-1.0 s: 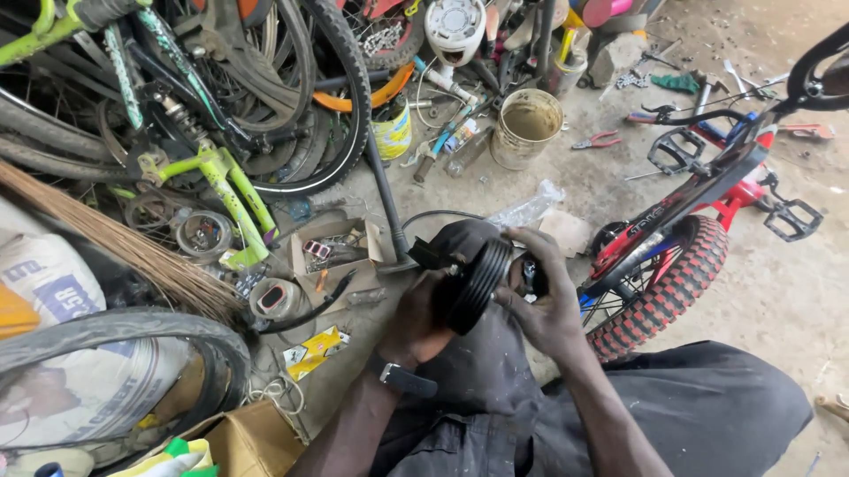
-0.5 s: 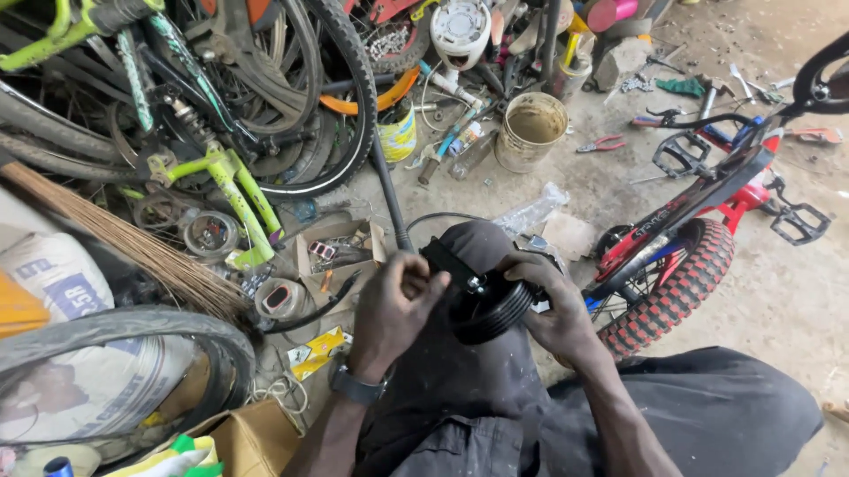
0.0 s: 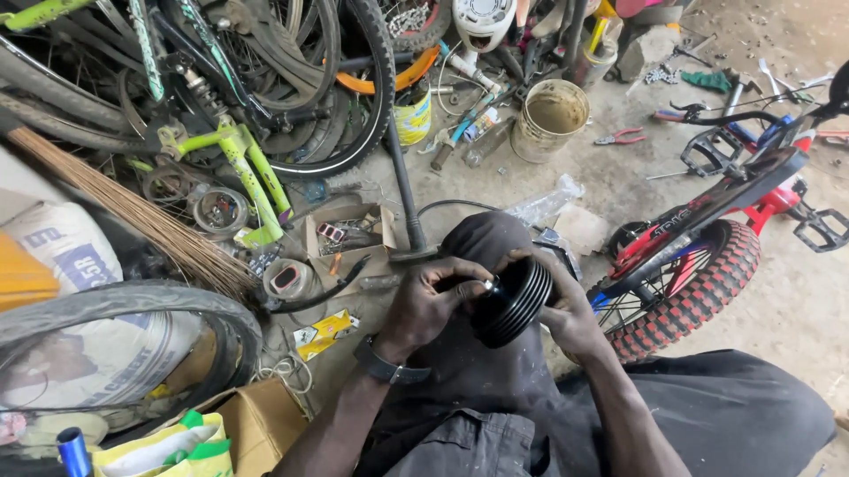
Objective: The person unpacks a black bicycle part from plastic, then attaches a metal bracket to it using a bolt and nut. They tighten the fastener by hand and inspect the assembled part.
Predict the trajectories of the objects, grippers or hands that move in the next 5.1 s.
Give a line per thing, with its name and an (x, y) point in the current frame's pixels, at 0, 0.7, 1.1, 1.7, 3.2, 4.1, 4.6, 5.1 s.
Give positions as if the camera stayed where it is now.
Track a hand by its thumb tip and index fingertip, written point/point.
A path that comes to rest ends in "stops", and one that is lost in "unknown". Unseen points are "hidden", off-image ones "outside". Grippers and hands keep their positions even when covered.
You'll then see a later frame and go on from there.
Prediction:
black ribbed training wheel: (512, 302) (574, 275) (545, 272) (507, 280) (505, 280) (530, 276) (567, 269) (613, 262)
black metal bracket: (454, 282) (498, 270) (500, 288) (457, 338) (448, 348) (461, 382) (491, 375) (532, 338)
left hand: (486, 284)/(489, 275) (528, 268)/(529, 255) (508, 280)/(515, 267) (483, 287)/(489, 278) (471, 288)/(473, 269) (475, 300)/(477, 283) (534, 299)/(533, 279) (580, 270)/(581, 258)
right hand: (512, 309)/(517, 258) (560, 289)/(563, 250) (564, 280)/(572, 255) (512, 285)/(517, 278) (522, 285)/(518, 277) (511, 311)/(537, 268) (565, 296)/(574, 273) (652, 275)/(631, 261)

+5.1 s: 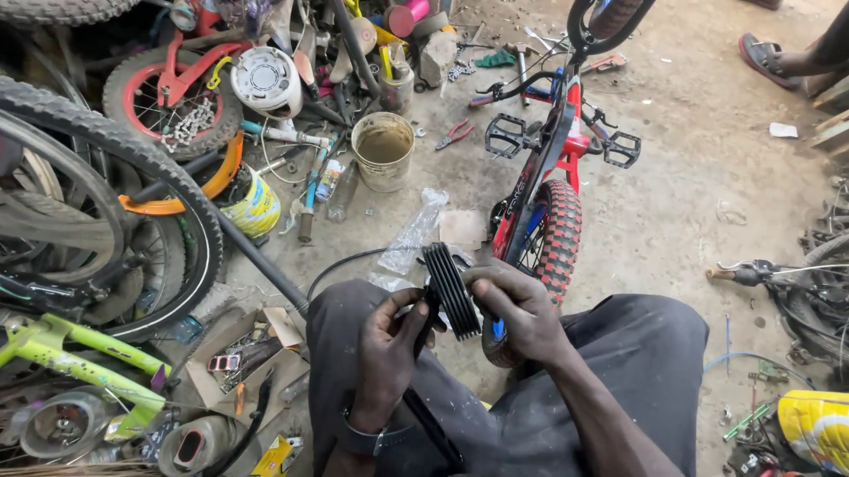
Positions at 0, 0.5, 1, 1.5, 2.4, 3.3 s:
black ribbed training wheel: (451, 290) (458, 300) (453, 304) (448, 305) (446, 312) (449, 300)
black metal bracket: (418, 401) (416, 384) (426, 371) (418, 403) (418, 402) (433, 399)
left hand: (428, 312)/(429, 296) (437, 319)/(441, 305) (440, 327)/(431, 320) (427, 335)/(430, 315) (434, 338)/(426, 325) (444, 330)/(436, 301)
right hand: (481, 292)/(463, 283) (473, 299)/(467, 290) (472, 302)/(463, 296) (464, 307)/(458, 298) (460, 310)/(455, 306) (461, 322)/(455, 297)

